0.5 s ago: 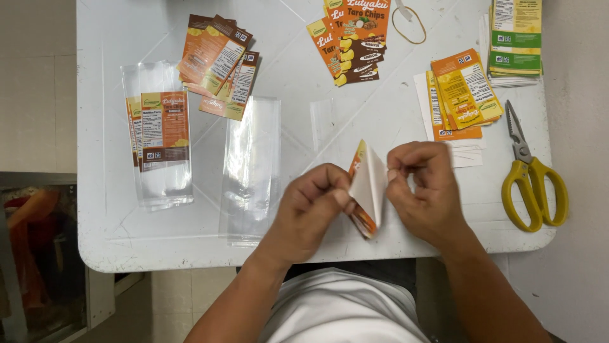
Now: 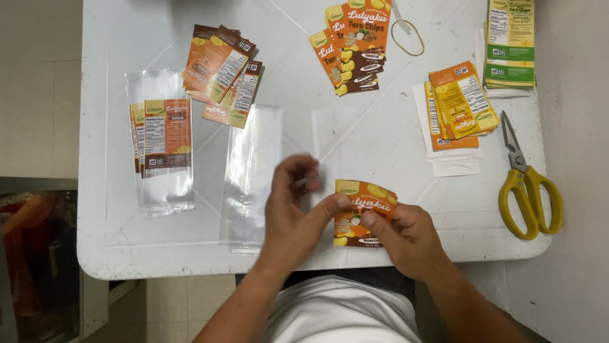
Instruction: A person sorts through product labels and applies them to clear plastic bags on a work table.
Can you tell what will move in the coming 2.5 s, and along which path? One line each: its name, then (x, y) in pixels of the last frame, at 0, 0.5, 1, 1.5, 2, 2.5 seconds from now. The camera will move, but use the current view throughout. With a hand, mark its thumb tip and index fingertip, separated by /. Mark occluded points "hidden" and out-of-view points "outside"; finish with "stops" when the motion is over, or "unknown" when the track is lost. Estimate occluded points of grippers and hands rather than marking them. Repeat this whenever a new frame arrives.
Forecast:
orange Taro Chips label: (364, 213) (339, 173) stops
left hand: (349, 199)/(328, 170) (335, 174)/(316, 134) (335, 173)/(327, 165) (337, 189)/(326, 164) (337, 189)/(327, 159) (337, 188)/(329, 158)
right hand: (365, 217)/(354, 219) (350, 176)/(365, 181) (356, 187)/(373, 188) (362, 184)/(374, 186) stops

